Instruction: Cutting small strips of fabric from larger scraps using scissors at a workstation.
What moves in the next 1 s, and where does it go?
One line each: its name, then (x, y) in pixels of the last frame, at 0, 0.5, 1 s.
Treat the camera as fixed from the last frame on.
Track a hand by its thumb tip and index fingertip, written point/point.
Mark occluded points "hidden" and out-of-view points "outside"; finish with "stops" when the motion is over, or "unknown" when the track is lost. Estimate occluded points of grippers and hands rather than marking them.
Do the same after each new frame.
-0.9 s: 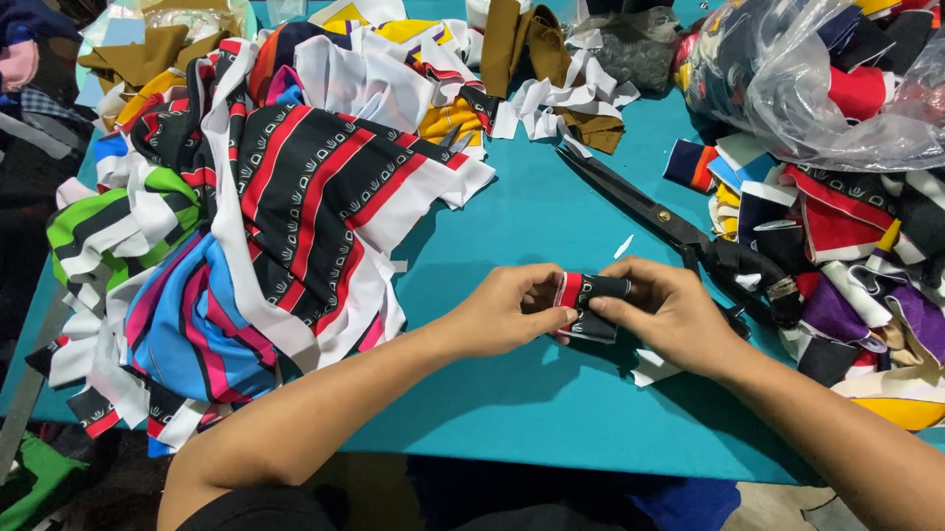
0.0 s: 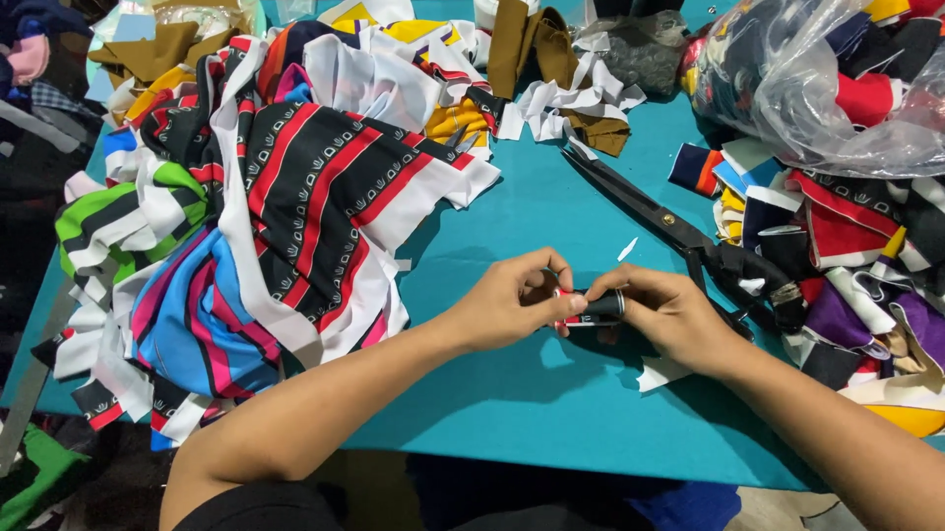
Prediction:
small black and red patterned fabric piece: (592, 308) (592, 304) (642, 266)
left hand: (572, 306)/(570, 294) (576, 317)/(579, 297) (621, 276)/(625, 263)
right hand: (608, 300)/(585, 296) (601, 315)/(586, 293) (666, 279)/(652, 257)

